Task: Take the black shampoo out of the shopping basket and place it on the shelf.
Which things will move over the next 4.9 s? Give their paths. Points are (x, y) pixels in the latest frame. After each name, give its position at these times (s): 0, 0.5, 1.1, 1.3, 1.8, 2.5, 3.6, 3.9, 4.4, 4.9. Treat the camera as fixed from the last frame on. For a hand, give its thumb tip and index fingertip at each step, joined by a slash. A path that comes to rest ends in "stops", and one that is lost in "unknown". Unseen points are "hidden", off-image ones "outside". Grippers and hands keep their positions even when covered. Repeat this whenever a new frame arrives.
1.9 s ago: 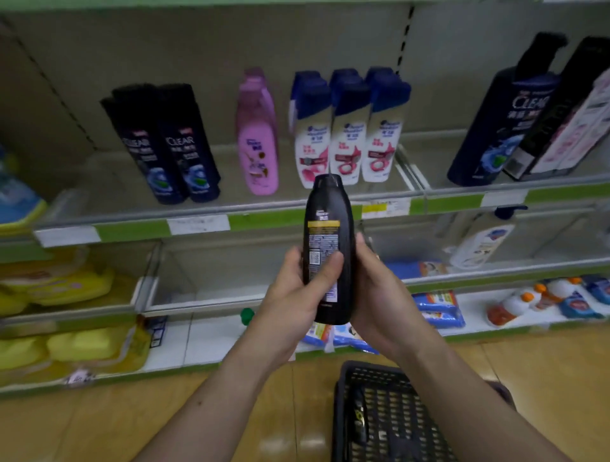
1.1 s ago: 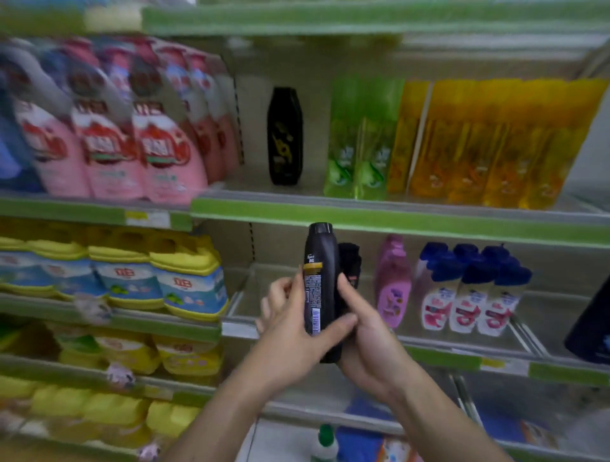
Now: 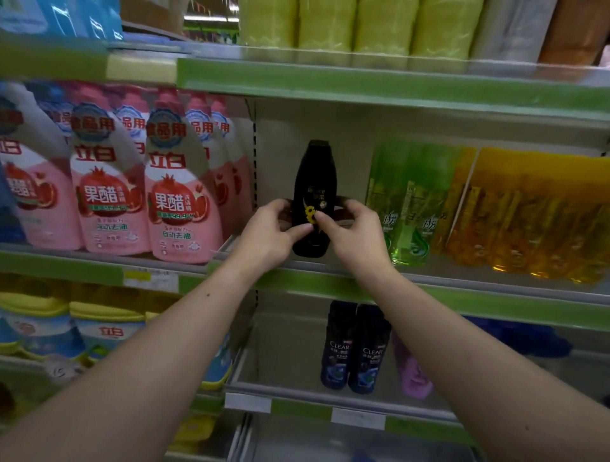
black shampoo bottle with yellow flower: (314, 199) (312, 198) (298, 188) stops
black shampoo bottle with yellow flower: outside outside outside outside outside outside outside outside outside (462, 393)
left hand: (310, 227)/(301, 212) (303, 228)/(283, 200) (448, 424)/(464, 453) outside outside outside outside outside (583, 455)/outside (362, 352)/(374, 370)
right hand: (318, 213)/(323, 207) (322, 222)/(334, 206) (514, 415)/(521, 452) outside outside outside outside outside outside (446, 372)/(417, 371)

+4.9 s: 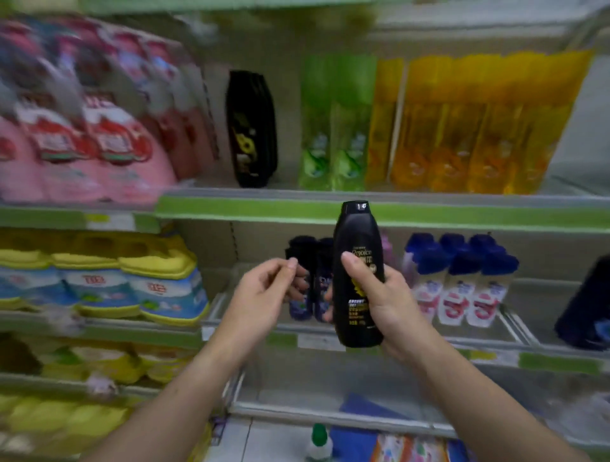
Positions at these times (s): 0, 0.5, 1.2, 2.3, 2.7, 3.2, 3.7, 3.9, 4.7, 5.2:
black shampoo bottle with yellow flower: (249, 131) (249, 131) (226, 131) (222, 126) stops
black shampoo bottle with yellow flower: (358, 274) (254, 176) (262, 141) (263, 141) (258, 132) stops
left hand: (292, 262)/(304, 278) (207, 170)/(213, 165) (214, 147)/(199, 140) (198, 124)/(199, 128) (300, 206)/(306, 238) (482, 429)/(488, 451) outside outside outside outside
right hand: (345, 259)/(336, 272) (214, 140)/(217, 159) (227, 135)/(267, 101) (241, 134)/(276, 118) (368, 183)/(369, 222) (538, 421)/(542, 456) outside outside outside outside

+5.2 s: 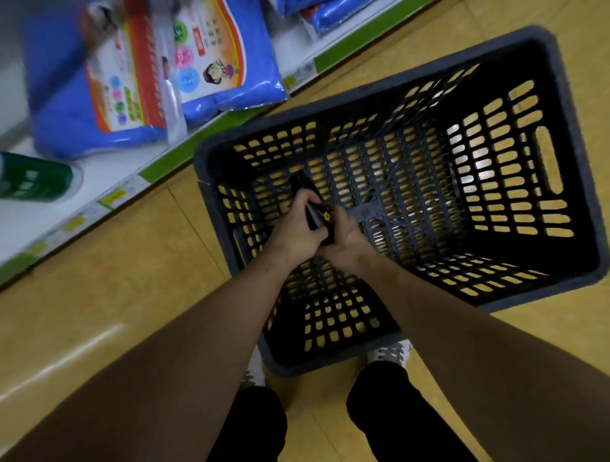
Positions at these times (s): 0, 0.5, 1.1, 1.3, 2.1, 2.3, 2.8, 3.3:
black shampoo bottle with yellow flower: (314, 208) (260, 58) hidden hidden hidden hidden hidden hidden
left hand: (324, 227)/(324, 204) outside/(215, 17) unknown
right hand: (306, 248)/(321, 214) (246, 174)/(236, 85) unknown

